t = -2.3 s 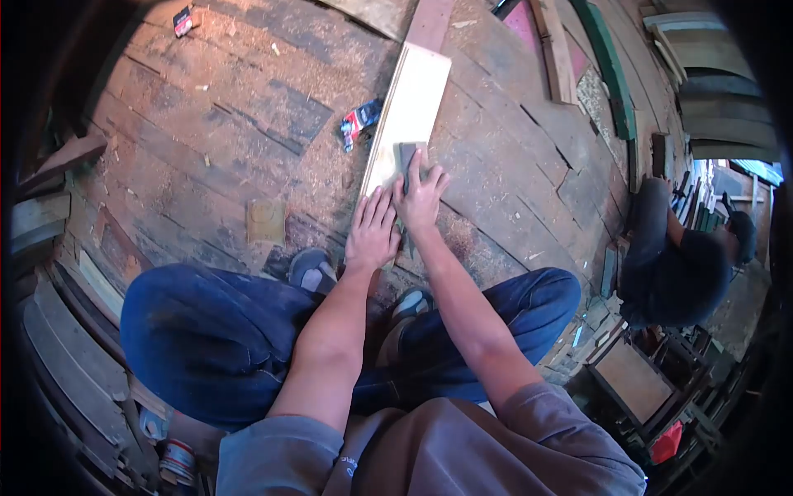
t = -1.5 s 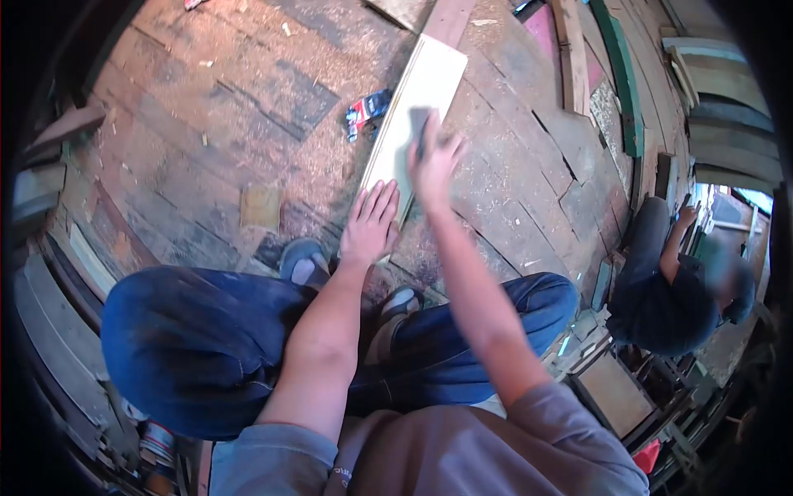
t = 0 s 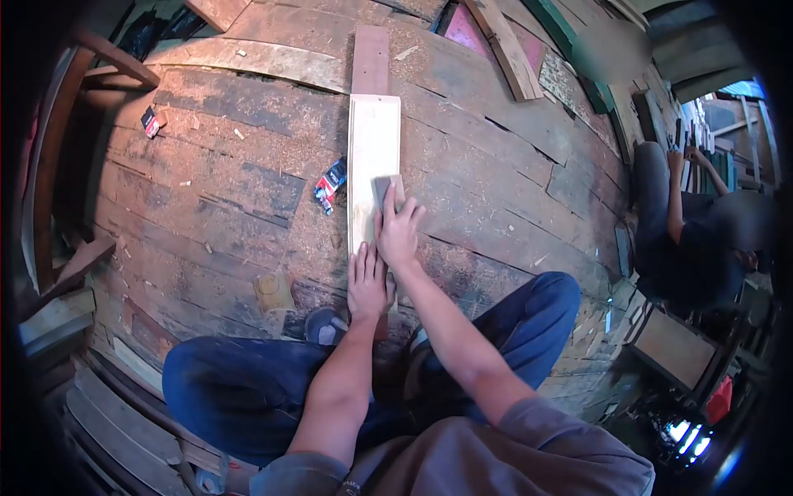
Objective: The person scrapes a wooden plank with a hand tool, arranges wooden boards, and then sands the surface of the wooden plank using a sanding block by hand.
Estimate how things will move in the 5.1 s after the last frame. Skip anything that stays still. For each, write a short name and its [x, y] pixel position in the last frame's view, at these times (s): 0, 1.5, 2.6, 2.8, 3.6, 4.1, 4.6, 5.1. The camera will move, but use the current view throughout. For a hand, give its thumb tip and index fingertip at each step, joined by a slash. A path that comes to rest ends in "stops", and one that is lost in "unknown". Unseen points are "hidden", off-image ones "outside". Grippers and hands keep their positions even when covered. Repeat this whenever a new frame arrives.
long dark sanding block: [390, 226] [395, 150] stops
right hand: [379, 209]/[394, 181] [379, 129]/[404, 102] stops

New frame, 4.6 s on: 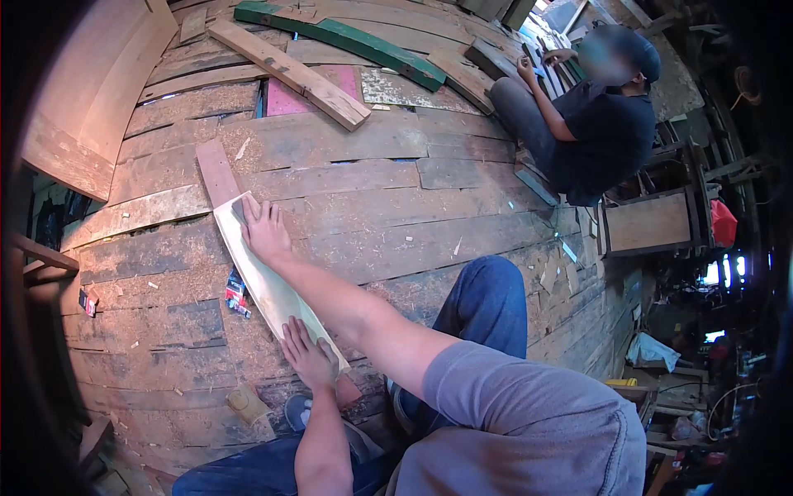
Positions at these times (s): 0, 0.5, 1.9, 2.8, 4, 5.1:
long dark sanding block: [263, 238] [263, 239] [307, 316] [309, 315] [317, 340] [291, 310]
left hand: [320, 342]/[297, 320] [320, 341]/[296, 320] [319, 339]/[297, 324] [299, 344]/[271, 344] [284, 346]/[276, 352] [283, 345]/[276, 351]
right hand: [244, 227]/[249, 195] [243, 227]/[249, 196] [291, 304]/[286, 272] [285, 304]/[282, 272] [295, 322]/[288, 292] [273, 293]/[269, 265]

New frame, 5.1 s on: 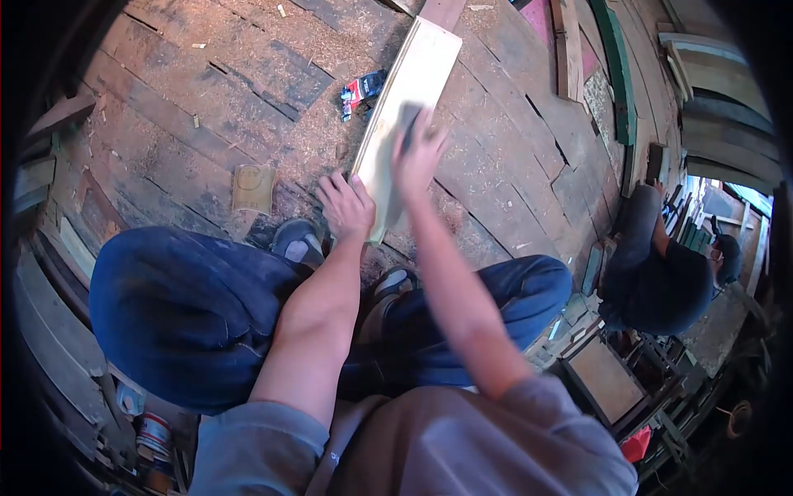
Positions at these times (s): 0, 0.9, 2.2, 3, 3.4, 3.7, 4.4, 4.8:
long dark sanding block: [401, 159] [418, 132] [404, 149] [417, 118] [390, 188] [414, 119] [394, 175] [442, 63]
right hand: [400, 129]/[428, 108] [422, 93]/[449, 75] [408, 107]/[439, 92] [421, 78]/[451, 63] [390, 147]/[421, 127] [418, 76]/[450, 60] [390, 145]/[420, 125] [445, 30]/[474, 23]

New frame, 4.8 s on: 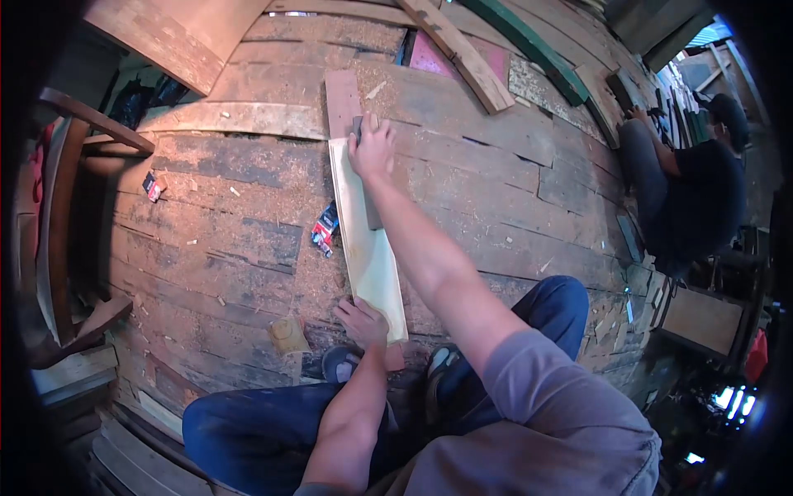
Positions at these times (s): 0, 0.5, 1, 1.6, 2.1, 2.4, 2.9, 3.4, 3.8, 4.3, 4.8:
long dark sanding block: [368, 170] [413, 275] [539, 257] [422, 233] [371, 160] [389, 215] [378, 199] [378, 169] [386, 168] [387, 188] [379, 206]
left hand: [356, 298]/[349, 300] [357, 300]/[344, 302] [393, 248]/[375, 218] [385, 247]/[368, 217] stops
right hand: [352, 141]/[370, 117] [391, 252]/[402, 215] [532, 206]/[571, 157] [398, 203]/[404, 169] [354, 144]/[356, 115] [366, 193]/[367, 162] [362, 179]/[368, 149] [362, 152]/[369, 123] [366, 144]/[376, 118] [366, 159]/[377, 132] [360, 184]/[366, 156]

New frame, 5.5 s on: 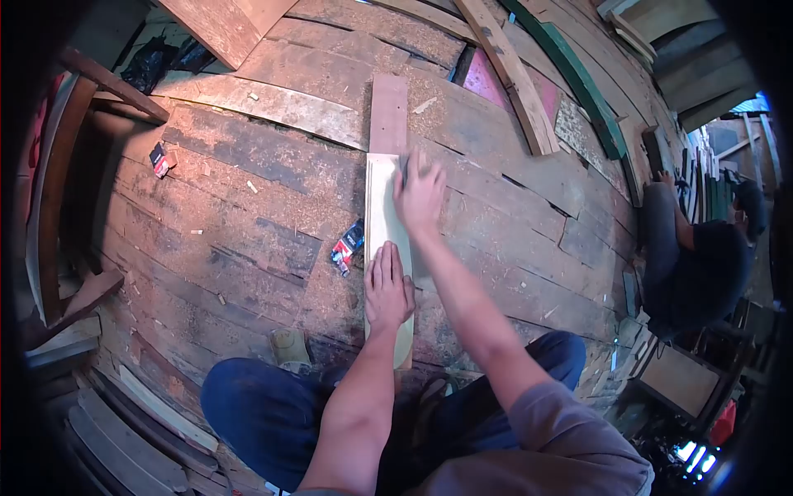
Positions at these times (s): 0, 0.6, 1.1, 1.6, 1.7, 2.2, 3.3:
long dark sanding block: [414, 213] [416, 224] [415, 242] [399, 340] [399, 333] [402, 222] [396, 215]
left hand: [406, 279]/[390, 247] [405, 279]/[391, 247] [402, 286]/[376, 257] [365, 339]/[349, 335] [364, 339]/[351, 335] [365, 341]/[361, 335] [364, 342]/[363, 338]
right hand: [398, 174]/[416, 150] [397, 181]/[416, 156] [397, 208]/[413, 179] [380, 311]/[394, 285] [379, 298]/[392, 272] [377, 189]/[389, 161] [364, 189]/[369, 166]

